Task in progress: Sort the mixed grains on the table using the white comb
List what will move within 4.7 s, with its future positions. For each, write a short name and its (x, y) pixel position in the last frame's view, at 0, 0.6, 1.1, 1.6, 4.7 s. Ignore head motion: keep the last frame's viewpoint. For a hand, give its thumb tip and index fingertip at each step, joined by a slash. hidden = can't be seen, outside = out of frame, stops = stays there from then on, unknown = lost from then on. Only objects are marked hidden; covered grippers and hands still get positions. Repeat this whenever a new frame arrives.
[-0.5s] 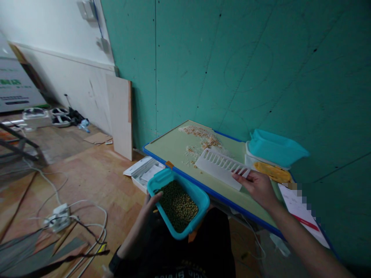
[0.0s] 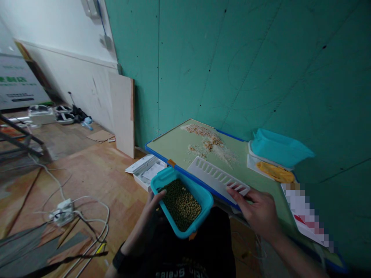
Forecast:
white slotted plastic comb: (217, 179) (213, 165) (211, 168) (221, 165) (212, 167)
right hand: (230, 189)/(226, 190) (223, 173)/(221, 172) (222, 175)/(219, 175) (232, 173)/(230, 173) (223, 175)/(220, 174)

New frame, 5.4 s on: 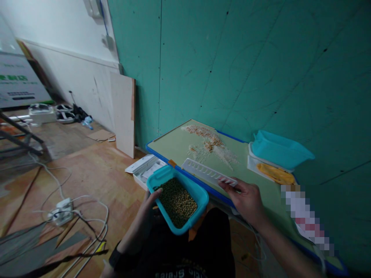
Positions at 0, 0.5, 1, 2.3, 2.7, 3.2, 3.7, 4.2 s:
white slotted plastic comb: (209, 175) (209, 159) (203, 140) (191, 145) (189, 146) (187, 148) (185, 149) (183, 149)
turquoise tub of green and yellow beans: hidden (177, 200) (173, 197) (169, 195) (166, 192) stops
right hand: (220, 183)/(217, 181) (220, 168)/(217, 167) (209, 143)/(211, 143) (199, 146)/(201, 147) (198, 148)/(199, 147) (196, 149)/(197, 148) (195, 150)/(195, 149) (192, 150)/(193, 150)

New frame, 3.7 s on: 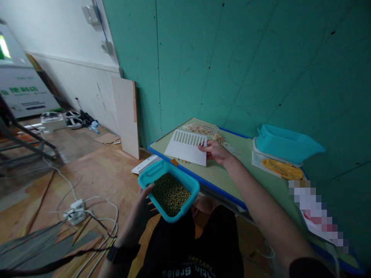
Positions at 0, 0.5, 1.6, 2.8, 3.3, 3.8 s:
right hand: (196, 148)/(197, 147) (194, 148)/(195, 148) (197, 145)/(199, 145) (192, 151)/(194, 151) (192, 151)/(194, 152) (191, 154)/(193, 152)

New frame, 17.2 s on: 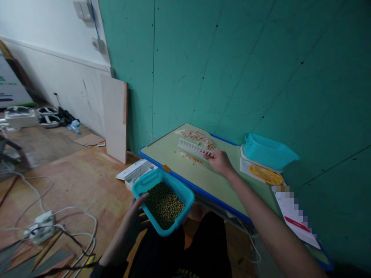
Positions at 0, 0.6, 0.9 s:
white slotted plastic comb: (195, 150) (183, 148) (180, 149)
right hand: (204, 156)/(201, 152) (192, 153)/(190, 152) (189, 154)/(188, 151)

